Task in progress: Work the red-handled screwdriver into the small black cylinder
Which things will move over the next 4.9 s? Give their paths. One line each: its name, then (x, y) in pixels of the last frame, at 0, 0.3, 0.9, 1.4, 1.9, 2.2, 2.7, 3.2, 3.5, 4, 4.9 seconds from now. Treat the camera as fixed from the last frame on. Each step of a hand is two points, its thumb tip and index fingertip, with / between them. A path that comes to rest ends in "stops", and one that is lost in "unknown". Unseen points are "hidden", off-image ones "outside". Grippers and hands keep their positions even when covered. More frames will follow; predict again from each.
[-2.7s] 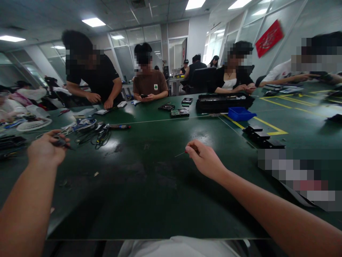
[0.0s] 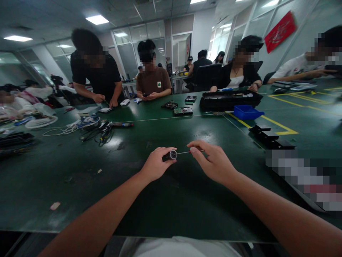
red-handled screwdriver: (190, 152) (190, 153) (189, 153) (189, 153) (190, 148) (194, 147) (191, 149) (191, 148) (189, 152) stops
right hand: (192, 149)/(188, 149) (191, 149)/(186, 144) (191, 153)/(185, 144) (191, 152)/(188, 147) (194, 143)/(192, 145) (200, 136)/(197, 141) (194, 144)/(192, 146) (195, 143)/(192, 144) (188, 148)/(198, 155) (193, 145)/(189, 150) (191, 150)/(185, 143)

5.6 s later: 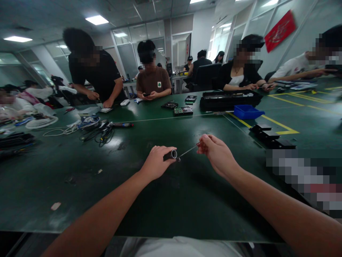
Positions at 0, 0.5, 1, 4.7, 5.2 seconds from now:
small black cylinder: (171, 155) (170, 156) (176, 185) hidden hidden
small round dark cap: (178, 159) (182, 189) (182, 189) hidden hidden
left hand: (175, 160)/(177, 149) (174, 161)/(176, 154) (184, 197)/(189, 187) unknown
right hand: (202, 135)/(199, 141) (200, 137)/(197, 141) (200, 137)/(197, 141) (195, 140)/(193, 144) (195, 140)/(193, 144)

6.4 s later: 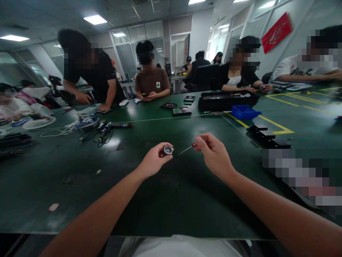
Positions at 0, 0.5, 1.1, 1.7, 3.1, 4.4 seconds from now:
red-handled screwdriver: (193, 146) (188, 149) (188, 152) (189, 152) (191, 146) (188, 151)
small black cylinder: (167, 151) (169, 155) (168, 155) (169, 157) stops
right hand: (196, 137)/(194, 141) (190, 144)/(192, 148) (190, 145)/(186, 150) (191, 144)/(187, 148) (194, 139)/(192, 143) (192, 146)/(186, 143)

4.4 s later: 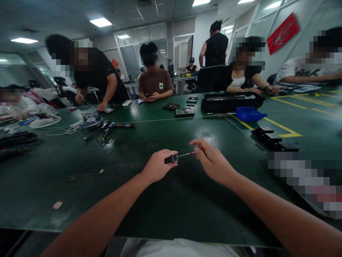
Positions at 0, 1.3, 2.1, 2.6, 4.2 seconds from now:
red-handled screwdriver: (191, 153) (191, 154) (192, 149) (189, 151) (199, 141)
small black cylinder: (172, 158) (171, 157) (171, 156) (171, 156) (198, 180)
left hand: (177, 164)/(180, 154) (176, 163)/(178, 153) (174, 161)/(178, 150) (174, 161)/(178, 151) (202, 182)/(201, 179)
right hand: (196, 148)/(190, 145) (195, 148)/(191, 145) (197, 142)/(194, 146) (192, 147)/(189, 148) (205, 139)/(202, 138)

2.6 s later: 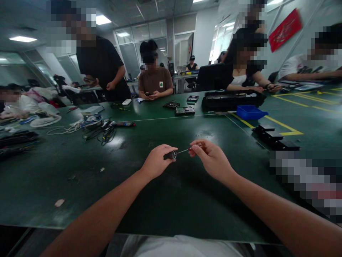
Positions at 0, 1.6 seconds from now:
red-handled screwdriver: (190, 149) (200, 140)
small black cylinder: (171, 155) (198, 178)
left hand: (174, 160)/(178, 150) (203, 180)/(202, 177)
right hand: (192, 146)/(189, 146) (206, 137)/(202, 136)

